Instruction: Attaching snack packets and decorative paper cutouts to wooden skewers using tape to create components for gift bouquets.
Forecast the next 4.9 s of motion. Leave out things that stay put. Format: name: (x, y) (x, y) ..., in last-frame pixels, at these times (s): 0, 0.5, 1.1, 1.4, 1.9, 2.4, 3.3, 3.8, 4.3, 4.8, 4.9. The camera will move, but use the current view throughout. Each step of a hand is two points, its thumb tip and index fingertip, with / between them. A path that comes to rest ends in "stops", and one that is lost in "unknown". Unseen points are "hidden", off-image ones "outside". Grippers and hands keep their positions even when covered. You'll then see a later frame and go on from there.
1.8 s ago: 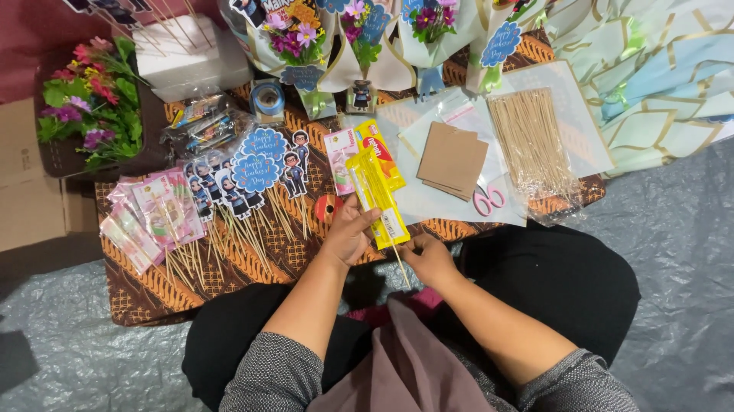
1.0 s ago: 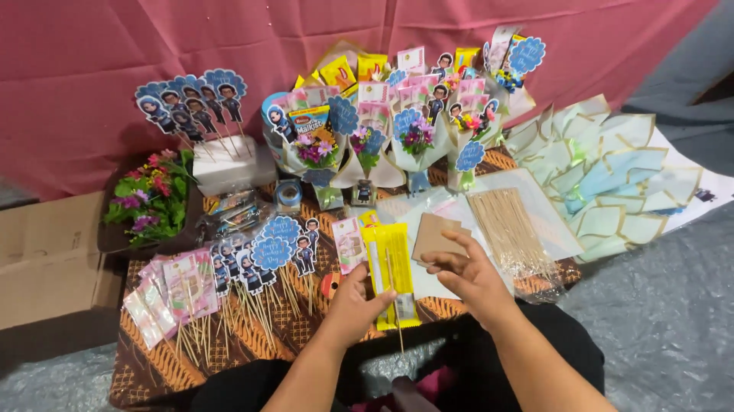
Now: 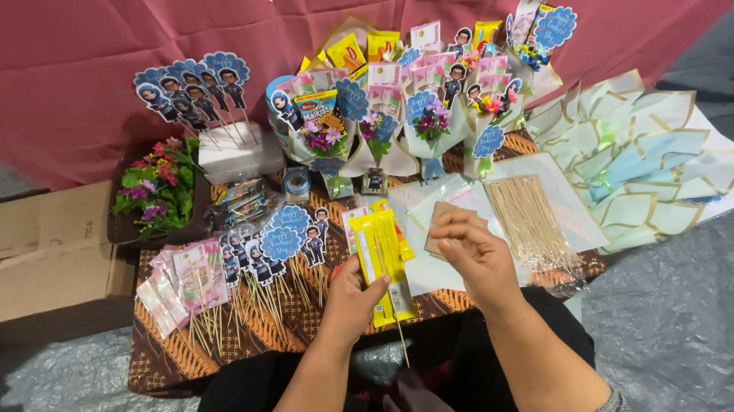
yellow snack packet with wooden skewer: (383, 268) (366, 284) (371, 288) (373, 288) (368, 291) (386, 275) stops
left hand: (387, 284)/(384, 260) (363, 300)/(369, 256) (369, 305)/(374, 263) (371, 305)/(372, 269) (362, 302)/(375, 262) (391, 293)/(387, 263) (392, 300)/(392, 269) (389, 300)/(389, 266) stops
right hand: (439, 248)/(434, 241) (407, 271)/(407, 276) (396, 270)/(400, 263) (397, 270)/(401, 233) (406, 279)/(405, 274) (411, 265)/(411, 270) (398, 275)/(397, 271) (396, 279)/(396, 271) stops

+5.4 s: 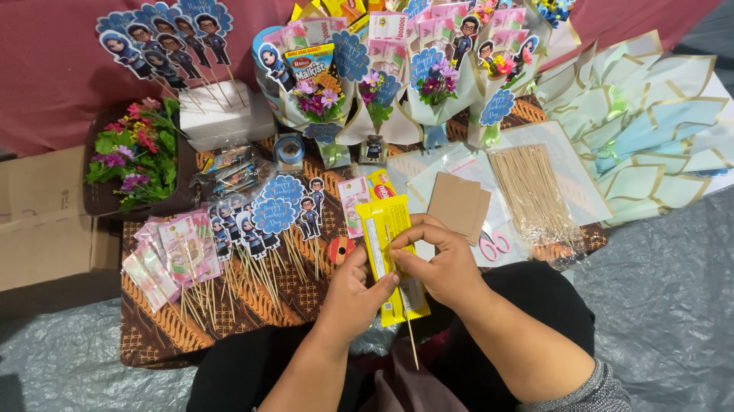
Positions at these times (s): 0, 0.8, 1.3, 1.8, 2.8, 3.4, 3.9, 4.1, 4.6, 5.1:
left hand: (393, 283)/(392, 246) (390, 275)/(388, 243) (391, 276)/(391, 247) (390, 277)/(392, 248) (391, 277)/(391, 252) (389, 277)/(389, 253) (383, 268)/(386, 258) (387, 272)/(392, 263) (377, 275)/(378, 256) (378, 277)/(378, 255)
right hand: (398, 260)/(397, 253) (395, 260)/(396, 253) (395, 256)/(397, 250) (392, 255)/(395, 246) (395, 253)/(418, 215) (397, 251)/(407, 209) (393, 264)/(402, 206) (398, 253)/(409, 204) (389, 274)/(392, 196) (393, 269)/(391, 198)

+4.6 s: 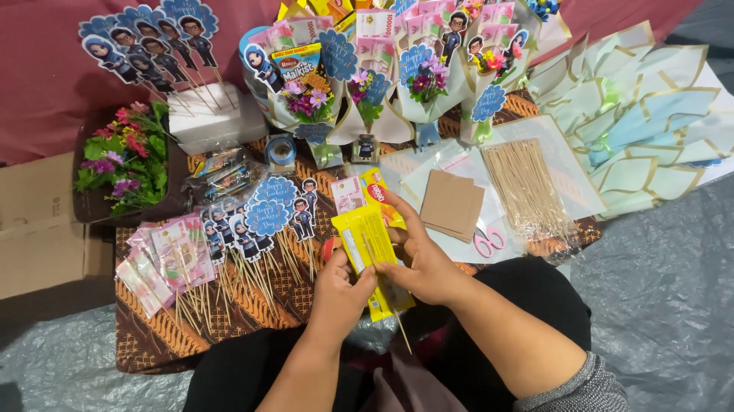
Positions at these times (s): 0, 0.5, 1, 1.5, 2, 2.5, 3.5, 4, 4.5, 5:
yellow snack packet with wooden skewer: (373, 261) (373, 260) (339, 238) (363, 251) (367, 254) (367, 257) (344, 251) (382, 267) (384, 271) (321, 241)
left hand: (372, 275)/(373, 255) (373, 276)/(373, 255) (346, 253)/(341, 238) (371, 263)/(365, 246) (372, 271)/(366, 253) (375, 277)/(369, 252) (353, 264)/(344, 256) (382, 280)/(381, 266) (382, 279)/(385, 264) (320, 247)/(307, 235)
right hand: (384, 274)/(385, 195) (387, 269)/(384, 198) (379, 263)/(389, 234) (381, 266)/(380, 242) (383, 266)/(378, 249) (384, 271)/(384, 259) (379, 281)/(382, 263) (391, 269)/(389, 255) (391, 264)/(388, 247) (444, 201)/(413, 197)

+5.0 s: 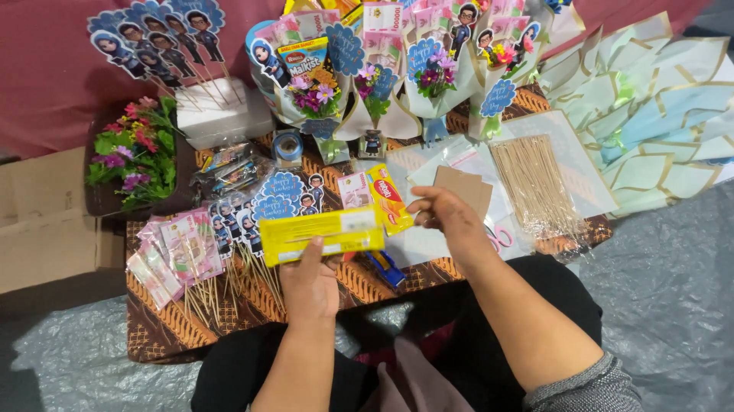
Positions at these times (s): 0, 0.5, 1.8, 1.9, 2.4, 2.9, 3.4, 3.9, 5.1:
yellow snack packet with wooden skewer: (322, 235) (379, 240) (396, 276) (398, 279) (328, 232) (377, 239) stops
left hand: (321, 241)/(309, 229) (336, 278)/(354, 238) (399, 279)/(397, 275) (397, 276)/(397, 274) (322, 224)/(325, 224) (366, 234)/(374, 228) (373, 232)/(376, 229) (374, 232)/(375, 228) (379, 230)/(378, 223)
right hand: (446, 194)/(415, 191) (408, 230)/(404, 218) (405, 237)/(405, 223) (404, 238)/(404, 224) (405, 266)/(409, 254) (400, 274)/(398, 274) (403, 277)/(402, 281) (411, 292)/(416, 299) (450, 259)/(447, 247)

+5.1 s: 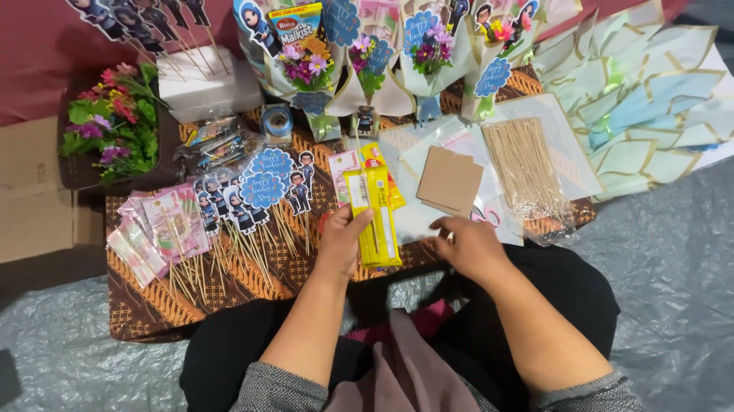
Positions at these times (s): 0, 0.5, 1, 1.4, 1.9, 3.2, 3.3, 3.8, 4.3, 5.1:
yellow snack packet with wooden skewer: (373, 217) (412, 259) (407, 257) (403, 251) stops
left hand: (371, 212)/(370, 205) (411, 257)/(407, 241) (409, 261)/(405, 242) (404, 259)/(398, 238) stops
right hand: (442, 243)/(438, 231) (416, 230)/(431, 183) (440, 204)/(453, 173) (416, 241)/(409, 241) (409, 242)/(403, 242) (410, 250)/(405, 247) (411, 247)/(406, 245) (406, 249)/(403, 240) (405, 249)/(403, 239) (405, 246)/(404, 234)

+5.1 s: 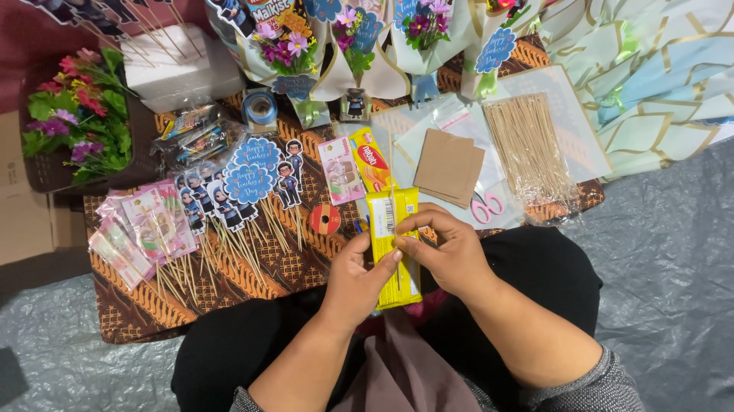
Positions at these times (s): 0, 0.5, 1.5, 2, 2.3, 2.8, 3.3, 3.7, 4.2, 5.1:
yellow snack packet with wooden skewer: (395, 248) (397, 249) (401, 257) (401, 257) (403, 256) (401, 262) (396, 255) stops
left hand: (399, 256)/(393, 230) (400, 259)/(396, 236) (406, 264)/(400, 239) (406, 265)/(401, 241) (405, 263)/(400, 239) (401, 260)/(396, 239) (399, 253)/(397, 249) (397, 253)/(397, 247) (396, 251)/(396, 241) (392, 254)/(394, 250)
right hand: (400, 243)/(399, 230) (403, 244)/(404, 231) (411, 228)/(411, 223) (413, 228)/(413, 224) (412, 226)/(412, 222) (408, 227)/(412, 225) (399, 244)/(417, 201) (406, 228)/(413, 204) (400, 249)/(409, 199) (408, 245)/(414, 192)

